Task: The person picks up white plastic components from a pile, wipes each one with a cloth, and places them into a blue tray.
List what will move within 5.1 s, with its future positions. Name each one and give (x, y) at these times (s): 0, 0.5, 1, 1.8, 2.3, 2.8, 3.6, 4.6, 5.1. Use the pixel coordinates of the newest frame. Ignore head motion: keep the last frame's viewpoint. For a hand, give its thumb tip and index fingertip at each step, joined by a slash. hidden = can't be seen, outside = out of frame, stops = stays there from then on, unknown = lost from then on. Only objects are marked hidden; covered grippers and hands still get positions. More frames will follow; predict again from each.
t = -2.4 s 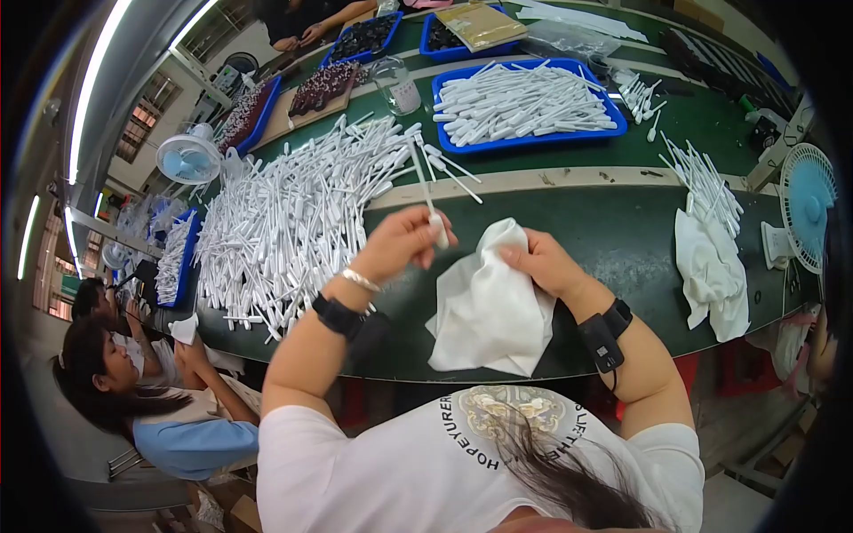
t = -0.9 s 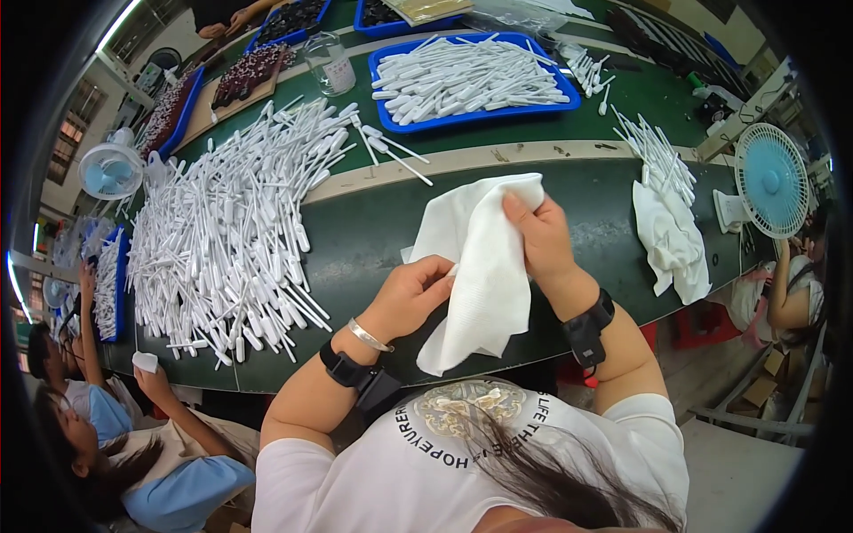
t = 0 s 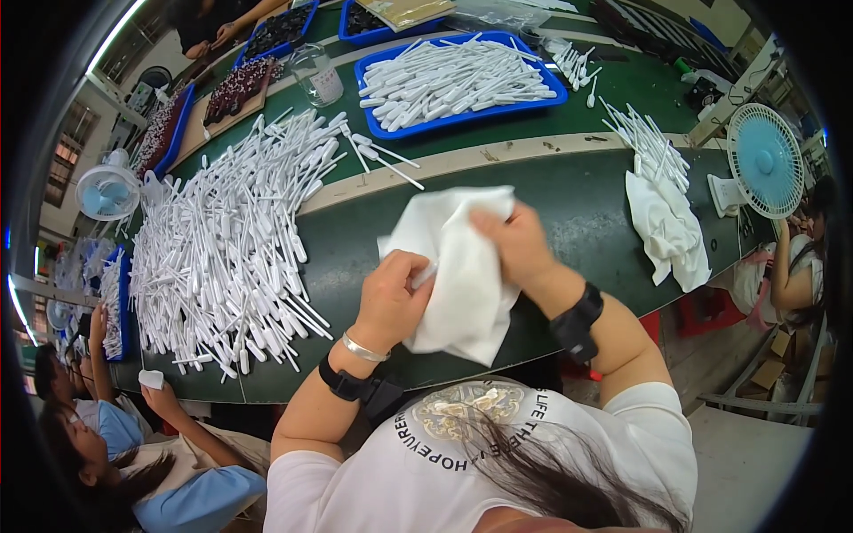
white wiping cloth: (456, 273) (486, 249) (453, 282) (455, 323) (454, 319) (482, 268) (473, 302) (470, 305) (472, 294)
white plastic stem component: (424, 274) (448, 244) (450, 225) (407, 265) (396, 259) (430, 196) hidden hidden hidden
left hand: (433, 280)/(429, 267) (414, 265)/(428, 281) (430, 260)/(432, 258) (415, 257)/(420, 266) (387, 249)/(394, 257) (388, 190)/(392, 190) (388, 117)/(382, 127) (325, 143)/(330, 136) (447, 279)/(452, 268)
right hand: (474, 217)/(463, 212) (520, 187)/(500, 183) (448, 254)/(436, 249) (430, 289)/(422, 284) (435, 277)/(427, 274) (498, 187)/(478, 205) (450, 237)/(442, 257) (452, 234)/(443, 253) (455, 231)/(443, 236)

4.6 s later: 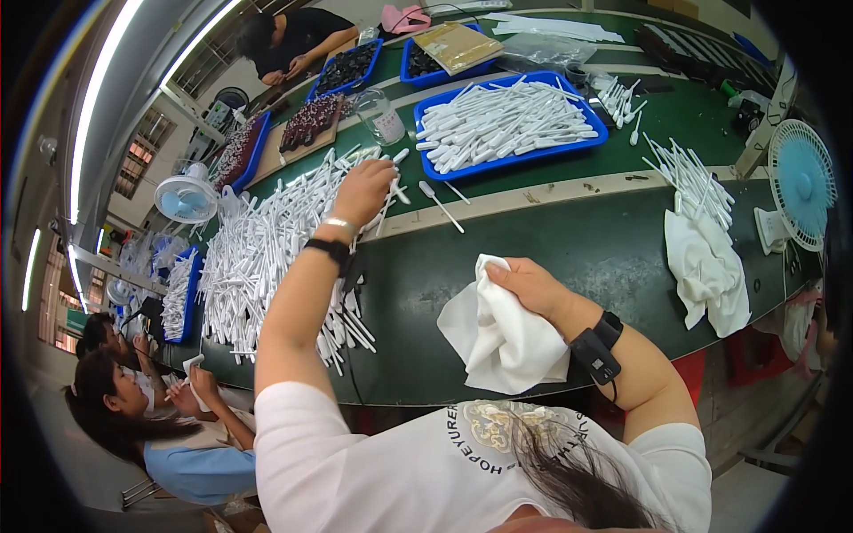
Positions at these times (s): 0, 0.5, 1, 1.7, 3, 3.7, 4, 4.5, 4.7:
white wiping cloth: (501, 333) (503, 324) (502, 325) (503, 324) (482, 328) (493, 302) (478, 319) (473, 327) (480, 313)
white plastic stem component: hidden (486, 267) (505, 280) (473, 264) (475, 255) (482, 313) (505, 276) (502, 291) (509, 285)
left hand: (390, 180)/(395, 174) (483, 308)/(491, 299) (491, 315)/(490, 309) (467, 297)/(469, 301) (474, 297)/(485, 301) (487, 324)/(487, 313) (484, 318)/(483, 307) (463, 302)/(478, 319) (472, 297)/(494, 309)
right hand: (490, 268)/(483, 285) (492, 266)/(483, 270) (491, 286)/(487, 279) (503, 268)/(507, 250) (508, 278)/(492, 278) (504, 273)/(500, 262) (487, 298)/(479, 285) (494, 304)/(486, 288) (520, 279)/(510, 256)

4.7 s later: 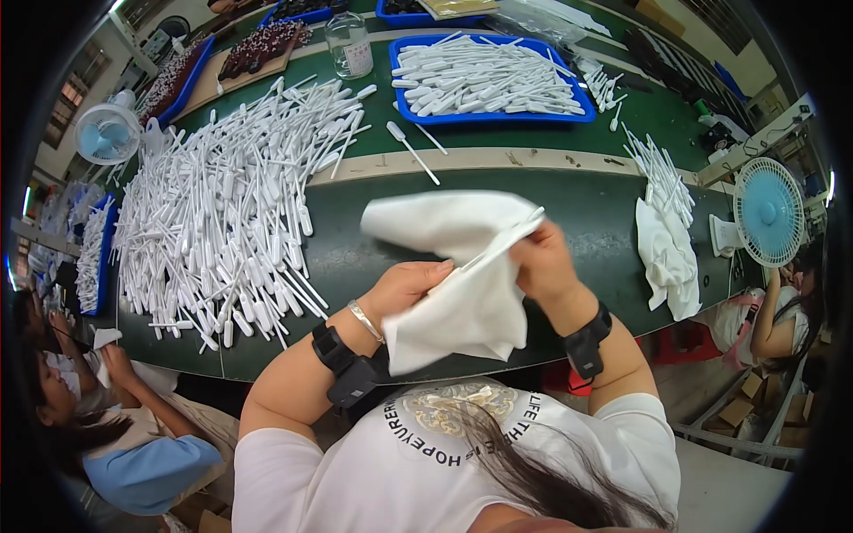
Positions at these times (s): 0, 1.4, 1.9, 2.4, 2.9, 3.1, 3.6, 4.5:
white wiping cloth: (460, 280) (460, 311) (460, 316) (457, 322) (447, 327) (445, 325) (441, 320) (466, 317)
white plastic stem component: (490, 249) (402, 236) (401, 237) (403, 224) (614, 126) hidden hidden hidden
left hand: (447, 261)/(470, 276) (381, 221)/(398, 234) (384, 215)/(400, 235) (429, 245)/(436, 252) (608, 135)/(596, 140) (601, 109)/(596, 115) (597, 81)/(592, 83) (378, 146)/(384, 140)
right hand: (509, 245)/(498, 218) (473, 256)/(462, 250) (463, 272)/(447, 264) (442, 269)/(436, 264) (421, 272)/(408, 263) (417, 279)/(396, 253) (426, 276)/(406, 262) (455, 257)/(443, 263)

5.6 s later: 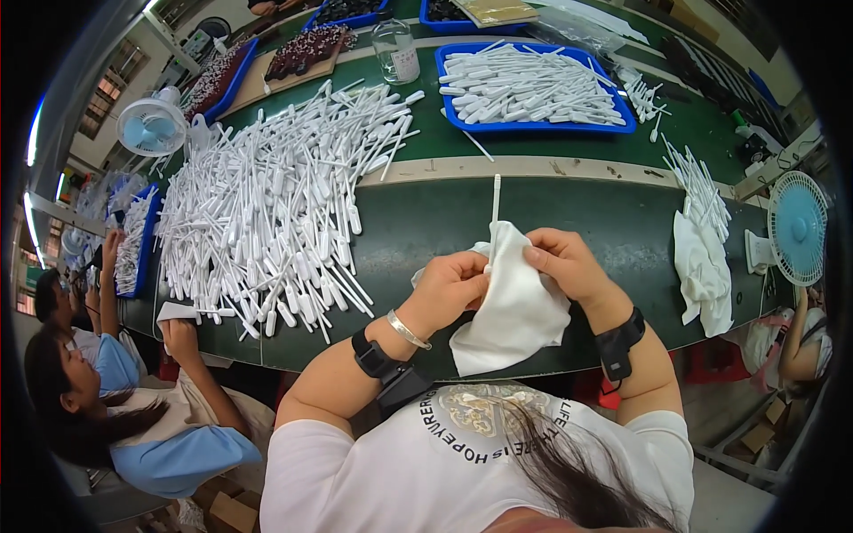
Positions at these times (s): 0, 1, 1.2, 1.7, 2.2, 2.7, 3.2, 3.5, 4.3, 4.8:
white wiping cloth: (509, 304) (508, 298) (498, 305) (540, 276) (495, 301) (494, 327) (496, 326) (488, 327) (497, 329) (500, 334)
white plastic stem component: (494, 229) (525, 252) (532, 263) (536, 251) (541, 240) (445, 255) (458, 261) (442, 249) (444, 254) (473, 295)
left hand: (491, 276)/(497, 275) (491, 286)/(508, 292) (495, 291)/(514, 300) (491, 290)/(514, 294) (496, 284)/(499, 278) (436, 238)/(453, 252) (468, 254)/(473, 266) (437, 232)/(445, 249) (438, 239)/(453, 250) (493, 298)/(479, 289)
right hand: (523, 259)/(515, 252) (521, 282)/(508, 258) (515, 285)/(503, 261) (599, 215)/(559, 218) (519, 270)/(506, 259) (504, 293)/(498, 280) (494, 296)/(491, 285) (488, 295)/(488, 285) (504, 293)/(490, 272) (499, 288)/(495, 260)

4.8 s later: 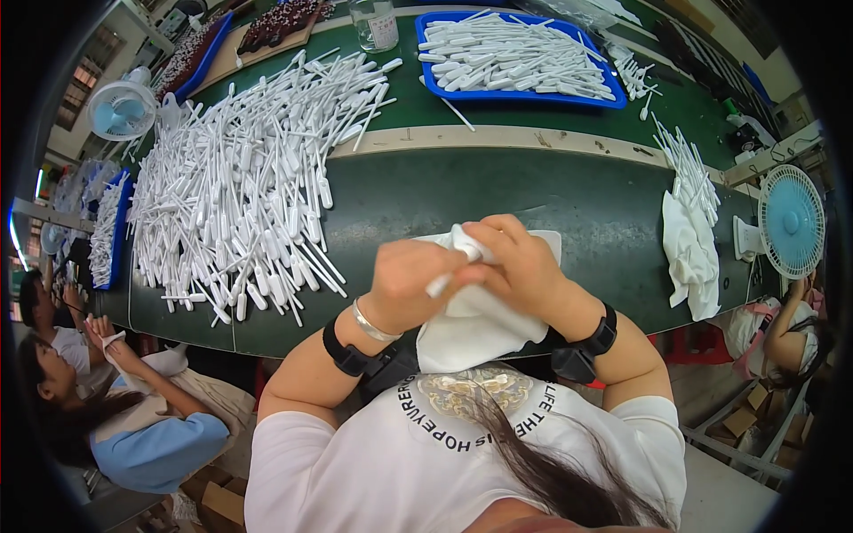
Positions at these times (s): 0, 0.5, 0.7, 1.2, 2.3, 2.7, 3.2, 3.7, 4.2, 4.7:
white wiping cloth: (480, 313) (477, 306) (478, 308) (486, 306) (483, 290) (487, 291) (486, 290) (491, 291) (488, 286) (491, 280)
white plastic stem component: (450, 272) (426, 225) (414, 224) (432, 190) hidden hidden hidden hidden hidden hidden
white plastic stem component: (457, 113) (457, 113) (457, 113) (457, 113) (457, 113) (457, 113) (442, 116) (537, 49) (537, 13) outside
left hand: (472, 275)/(457, 266) (421, 208)/(432, 223) (412, 214)/(424, 222) (453, 197)/(456, 202) (487, 34)/(486, 38) (417, 110)/(408, 113) (439, 124)/(438, 121) (545, 67)/(533, 63) (544, 54)/(533, 48) (564, 2)/(560, 3)
right hand: (478, 264)/(474, 235) (485, 250)/(476, 233) (476, 263)/(467, 242) (479, 255)/(475, 246) (479, 234)/(474, 227) (486, 232)/(480, 228) (482, 231)/(475, 225) (480, 231)/(472, 223) (477, 232)/(468, 222) (485, 217)/(473, 215)

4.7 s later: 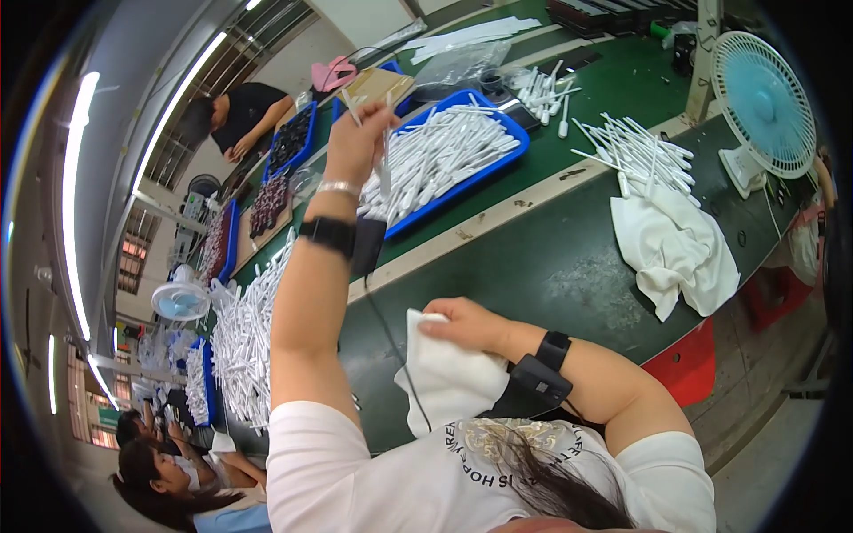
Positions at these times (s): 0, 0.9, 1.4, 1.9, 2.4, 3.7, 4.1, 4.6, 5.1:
white wiping cloth: (450, 373) (441, 382) (444, 390) (447, 387) (450, 394) (451, 391) (449, 392) (455, 388) (456, 388)
white plastic stem component: (353, 112) (396, 348) (378, 355) (377, 356) hidden (372, 358) (391, 358) (371, 322) (424, 103)
white plastic stem component: (385, 157) (404, 390) (398, 390) (396, 388) (406, 372) (392, 390) (399, 403) (395, 358) (424, 161)
left hand: (391, 118)/(394, 116) (423, 353)/(433, 348) (408, 365)/(419, 360) (409, 362)/(418, 354) (426, 364)/(433, 358) (406, 362)/(413, 354) (419, 362)/(426, 353) (402, 325)/(410, 318) (443, 123)/(437, 120)
right hand: (423, 329)/(422, 327) (427, 342)/(430, 337) (431, 349)/(429, 343) (428, 345)/(428, 335) (424, 351)/(436, 347) (427, 345)/(435, 338) (423, 350)/(432, 344) (424, 351)/(434, 345) (419, 356)/(427, 350)

